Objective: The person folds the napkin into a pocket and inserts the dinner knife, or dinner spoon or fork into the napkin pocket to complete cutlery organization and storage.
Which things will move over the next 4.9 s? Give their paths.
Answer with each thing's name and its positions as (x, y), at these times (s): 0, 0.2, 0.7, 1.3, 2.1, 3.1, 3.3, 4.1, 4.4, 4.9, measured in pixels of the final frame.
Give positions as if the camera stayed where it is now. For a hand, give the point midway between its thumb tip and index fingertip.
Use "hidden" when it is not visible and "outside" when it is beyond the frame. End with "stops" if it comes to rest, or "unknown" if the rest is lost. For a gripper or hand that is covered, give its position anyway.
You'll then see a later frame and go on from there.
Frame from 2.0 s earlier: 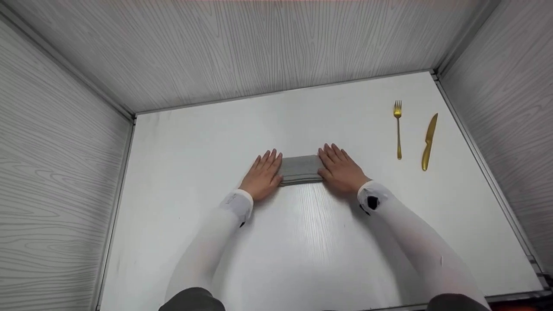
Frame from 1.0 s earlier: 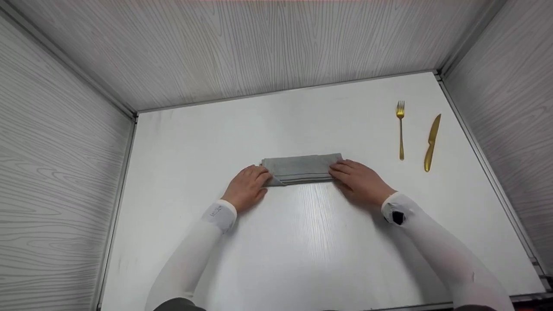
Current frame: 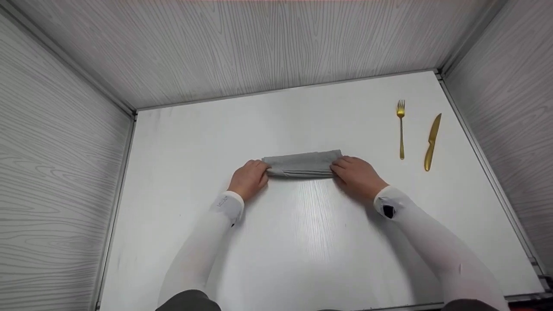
gray cloth napkin: (302, 165) (302, 166) (301, 164) (304, 175) stops
right hand: (329, 167) (329, 166) (331, 164) (335, 150) (328, 158) unknown

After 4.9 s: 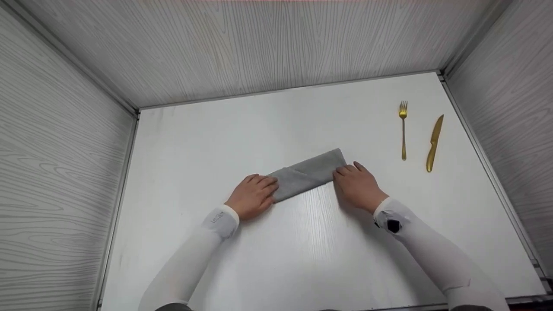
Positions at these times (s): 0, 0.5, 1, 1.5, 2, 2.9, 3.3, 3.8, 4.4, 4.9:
gold fork: (404, 130) (404, 130) (404, 130) (404, 130) (404, 130) (404, 130) (404, 130) (404, 130) (401, 130) (380, 134)
left hand: (273, 187) (284, 196) (294, 202) (305, 205) (306, 204) (308, 202) (322, 198) (346, 192) (358, 192) unknown
right hand: (333, 173) (326, 154) (317, 148) (311, 144) (309, 143) (328, 141) (372, 136) (391, 132) (392, 133) (373, 137)

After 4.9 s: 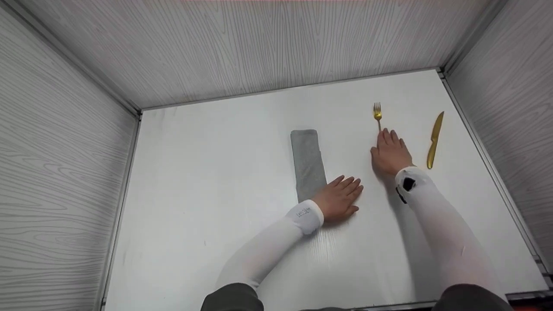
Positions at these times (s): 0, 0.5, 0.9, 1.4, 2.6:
gold fork: (380, 131) (363, 140) (363, 141) (365, 147) (328, 147)
right hand: (374, 135) (359, 142) (361, 132) (361, 142) (321, 137)

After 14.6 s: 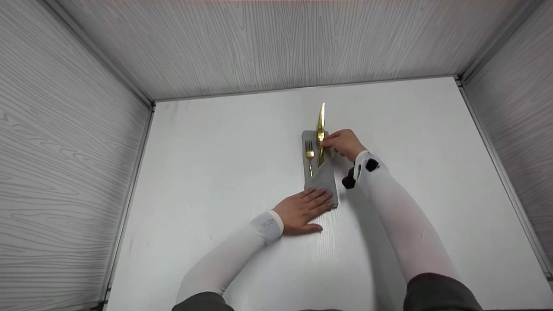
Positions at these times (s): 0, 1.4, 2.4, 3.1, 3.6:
gold dinner knife: (321, 140) (323, 167) stops
right hand: (318, 139) (325, 164) (327, 166) (329, 154) (326, 166)

